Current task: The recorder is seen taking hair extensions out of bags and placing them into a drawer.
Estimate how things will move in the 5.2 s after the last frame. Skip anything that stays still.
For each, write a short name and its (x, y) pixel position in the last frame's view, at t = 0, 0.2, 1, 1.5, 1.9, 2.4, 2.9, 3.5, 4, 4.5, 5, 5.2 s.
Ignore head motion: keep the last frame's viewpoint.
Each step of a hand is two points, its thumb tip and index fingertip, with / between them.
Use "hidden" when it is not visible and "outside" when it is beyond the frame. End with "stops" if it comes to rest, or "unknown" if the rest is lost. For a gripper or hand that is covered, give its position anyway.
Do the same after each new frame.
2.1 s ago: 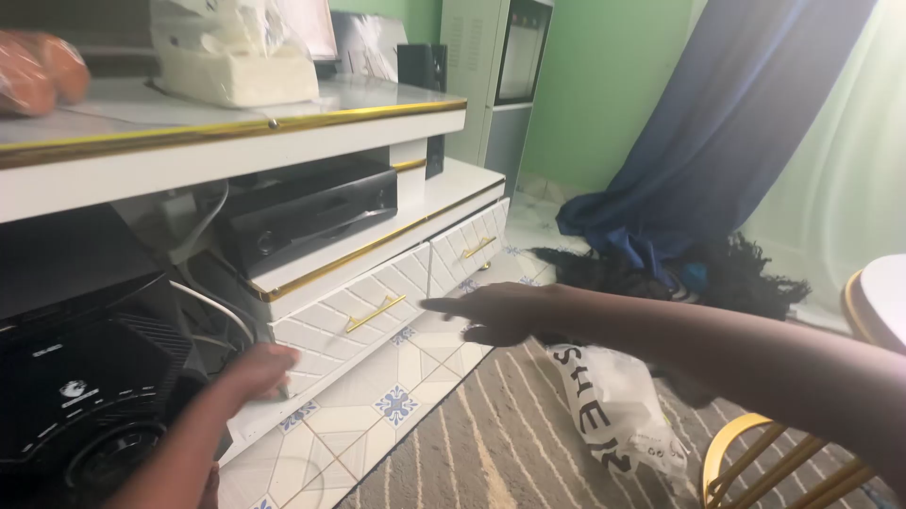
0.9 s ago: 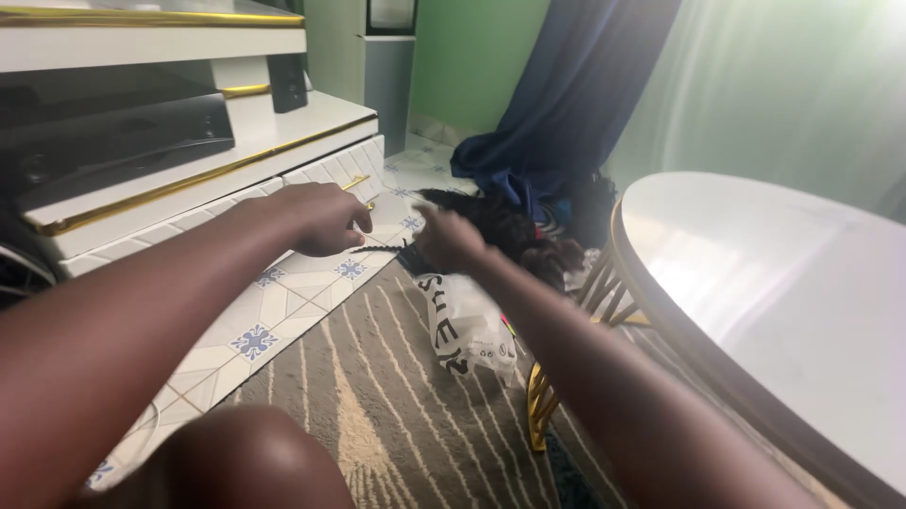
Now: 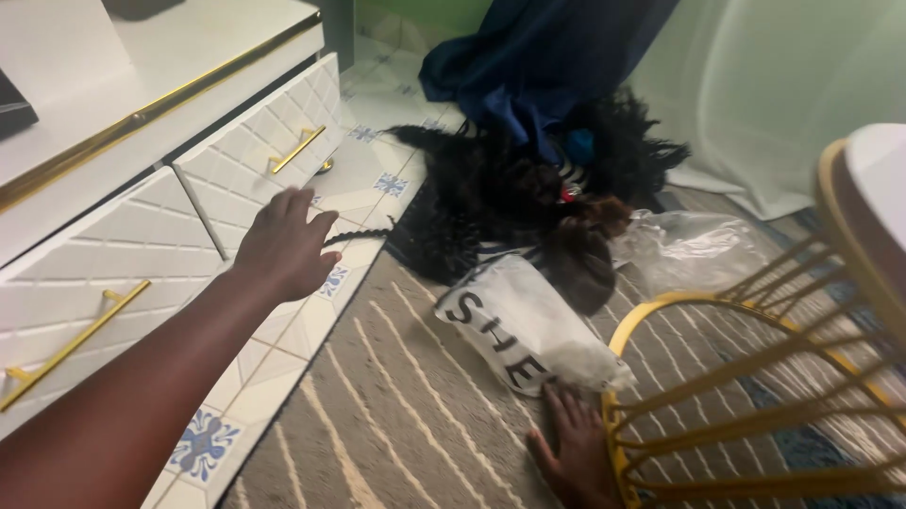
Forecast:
white drawer with gold handle: (265, 153) (265, 153) (265, 153) (265, 153) (265, 153) (241, 166) (238, 178) (266, 179) (299, 177) (272, 173) (300, 168) (248, 156)
white SHEIN zip bag: (521, 328) (521, 328) (512, 275) (436, 269) (436, 269) (436, 269) (436, 269) (436, 269) (436, 269) (435, 262) (460, 279) (447, 274)
left hand: (337, 258)/(330, 214) (334, 259)/(332, 220) (273, 304)/(256, 279) (241, 259)/(209, 235) (210, 270)/(206, 249) (176, 240)/(176, 217) (170, 223)/(183, 205) (202, 212)/(209, 196) (294, 193)/(297, 182) (400, 109)/(402, 104) (343, 115)/(349, 113) (357, 125)/(359, 129)
right hand: (530, 435)/(548, 385) (528, 443)/(547, 399) (505, 342)/(524, 307) (339, 220)/(347, 225) (230, 234)/(243, 220) (249, 187)/(267, 184) (260, 189)/(260, 194) (305, 211)/(302, 214) (333, 228)/(332, 224) (367, 258)/(396, 247) (465, 264)/(467, 239) (451, 256)/(473, 222)

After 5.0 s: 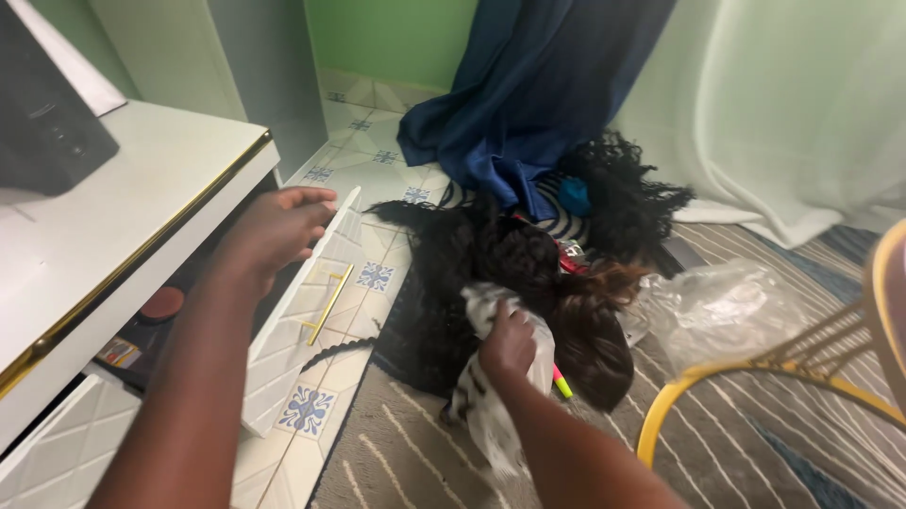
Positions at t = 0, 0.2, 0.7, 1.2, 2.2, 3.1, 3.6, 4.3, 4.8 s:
white drawer with gold handle: (276, 304) (203, 298) (180, 334) (243, 339) (348, 369) stops
white SHEIN zip bag: (498, 375) (483, 374) (438, 373) (540, 391) (527, 300) (463, 284) (461, 244) (454, 267) (398, 211)
black wavy hair extension: (460, 276) (460, 276) (464, 271) (482, 281) (536, 298) stops
left hand: (325, 209)/(333, 199) (346, 211)/(349, 211) (311, 252)/(293, 242) (355, 341)/(348, 332) (492, 302)/(484, 259) (419, 194)/(417, 215) (414, 158)/(404, 191) (380, 178)/(354, 177) (301, 136)/(293, 136)
right hand: (496, 337)/(494, 306) (478, 332)/(498, 286) (390, 399)/(383, 330) (549, 352)/(543, 345) (548, 238)/(537, 245) (486, 231)/(481, 227) (406, 209)/(419, 172) (456, 166)/(447, 175) (361, 171)/(398, 166)

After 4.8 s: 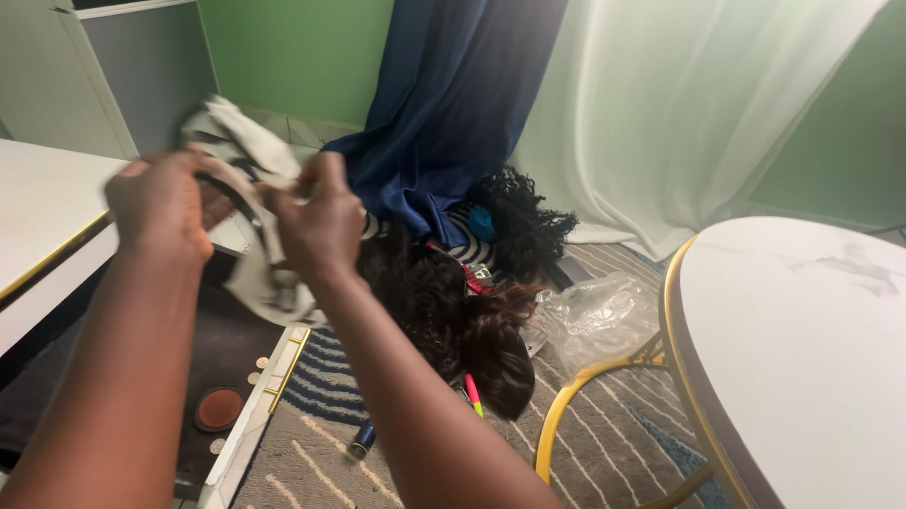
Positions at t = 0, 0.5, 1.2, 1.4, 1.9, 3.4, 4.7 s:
white SHEIN zip bag: (258, 219) (249, 241) (307, 260) (309, 255) (275, 217) (277, 280) (212, 275)
brown ombre hair extension: (498, 346) (498, 346) (499, 336) (500, 315) (525, 182) (264, 220) (362, 222)
left hand: (197, 150)/(189, 149) (232, 150)/(217, 152) (297, 180)/(291, 170) (293, 173)/(285, 166) (242, 147)/(234, 135) (340, 168)/(314, 153) (207, 113)/(169, 175)
right hand: (258, 185)/(298, 181) (427, 320)/(417, 322) (505, 373)/(507, 378) (510, 324)/(525, 328) (556, 111)/(563, 103) (330, 179)/(340, 124) (352, 147)/(356, 118)

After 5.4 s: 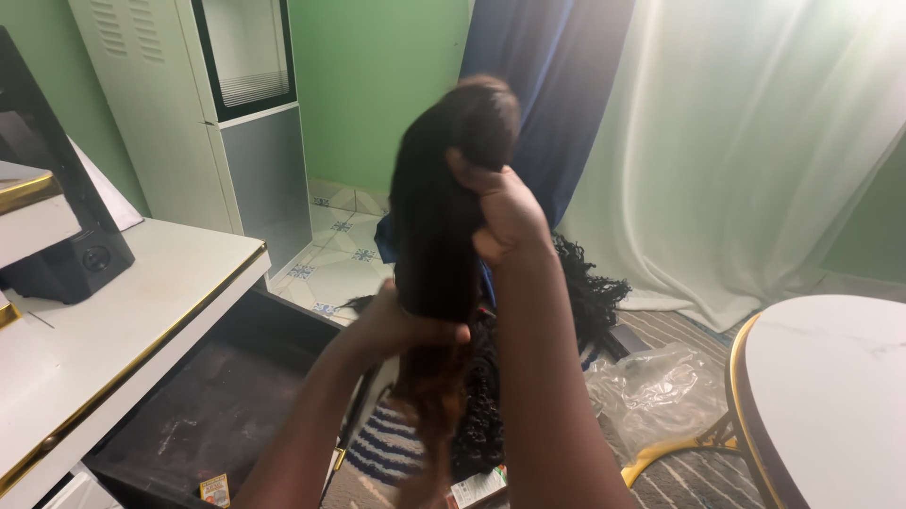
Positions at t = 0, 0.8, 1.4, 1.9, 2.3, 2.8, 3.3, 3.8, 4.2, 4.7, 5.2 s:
white SHEIN zip bag: (371, 393) (345, 348) (343, 361) (344, 335) (330, 338) (362, 328) (349, 334) (339, 326) (342, 342) (396, 270) (452, 310)
brown ombre hair extension: (439, 269) (413, 280) (409, 315) (425, 290) (424, 281) (440, 289) (454, 315) (407, 335) (427, 372) (377, 387) (404, 407)
left hand: (464, 336)/(458, 299) (362, 242)/(380, 246) (383, 241)/(399, 234) (416, 260)/(404, 232) (409, 233)/(394, 257) (420, 232)/(409, 248) (344, 238)/(324, 223) (344, 225)/(354, 231) (404, 248)/(402, 251) (447, 309)/(441, 319) (470, 354)/(471, 363)
right hand: (456, 149)/(447, 140) (501, 246)/(484, 272) (384, 296)/(387, 239) (461, 224)/(436, 218) (456, 185)/(419, 186) (473, 211)/(451, 208) (485, 224)/(450, 218) (404, 266)/(387, 272) (385, 303)/(382, 306) (423, 295)/(409, 294) (400, 311)/(390, 311)

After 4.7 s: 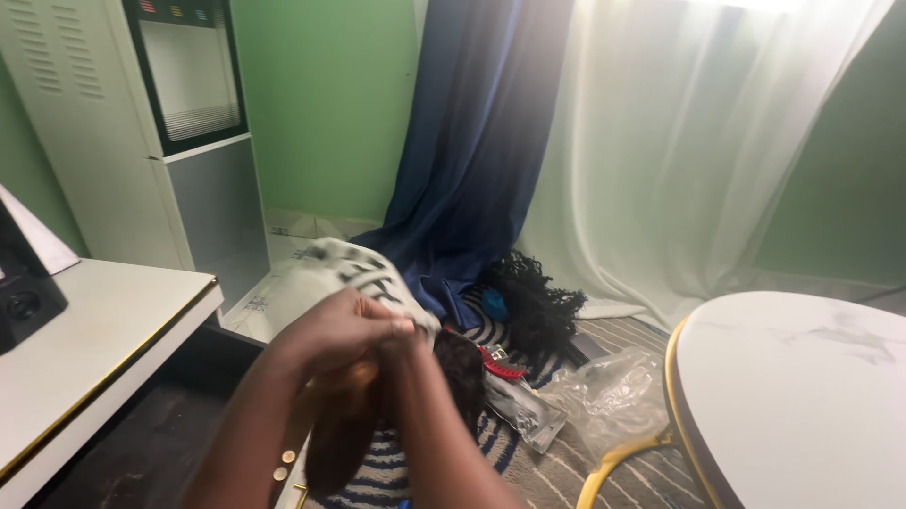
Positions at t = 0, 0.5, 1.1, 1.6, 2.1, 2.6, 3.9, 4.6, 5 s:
white SHEIN zip bag: (354, 290) (413, 325) (343, 391) (311, 382) (314, 358) (291, 350) (311, 404) (312, 413) (312, 413)
brown ombre hair extension: (347, 410) (374, 428) (371, 384) (337, 387) hidden hidden hidden hidden hidden
left hand: (406, 325)/(402, 335) (430, 366)/(433, 375) (352, 283)/(352, 290) (299, 251)/(305, 259) (257, 238)/(271, 246) (205, 245)/(224, 249) (319, 328)/(299, 323) (433, 335)/(435, 328) (434, 336)/(437, 331)
right hand: (388, 313)/(374, 313) (364, 330)/(354, 332) (341, 338)/(337, 338) (340, 364)/(323, 344) (349, 324)/(332, 320) (327, 318)/(343, 318) (318, 429)/(323, 420) (510, 431)/(505, 428) (548, 432)/(562, 435)

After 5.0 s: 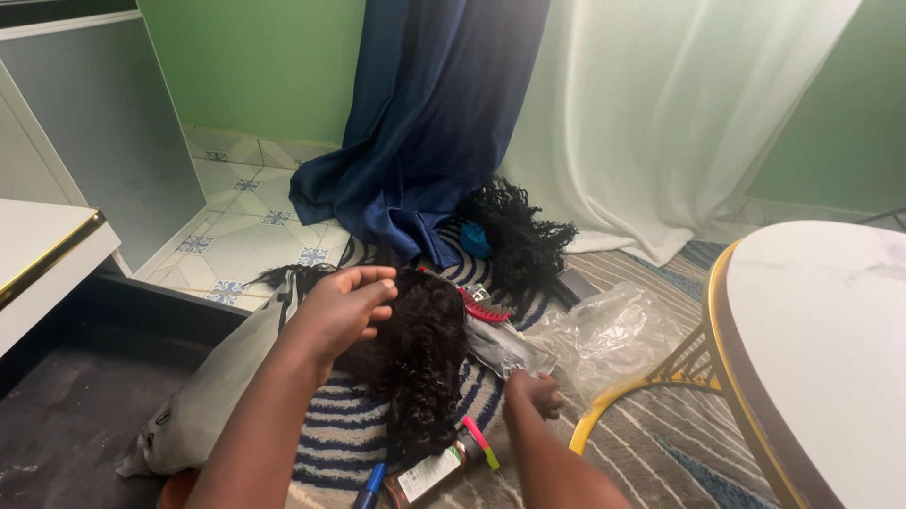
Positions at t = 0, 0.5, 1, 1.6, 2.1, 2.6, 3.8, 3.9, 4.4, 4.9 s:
clear plastic bag: (616, 335) (631, 324) (604, 324) (505, 267) (270, 57) (215, 65) (313, 73) (287, 122) (295, 350) (219, 338)
left hand: (385, 282)/(391, 275) (391, 278)/(397, 277) (381, 261)/(389, 258) (332, 231)/(343, 222) (319, 160)/(257, 168) (272, 196)/(255, 207) (265, 238)/(258, 197) (264, 250)/(274, 201) (190, 222)/(228, 209) (18, 167)/(50, 144)
right hand: (522, 375)/(537, 377) (559, 365)/(566, 364) (546, 346)/(560, 342) (510, 277)/(511, 271) (379, 219)/(354, 190) (406, 190)/(394, 204) (461, 229)/(453, 233) (444, 252)/(466, 253) (465, 188)/(463, 192) (439, 219)/(455, 250)

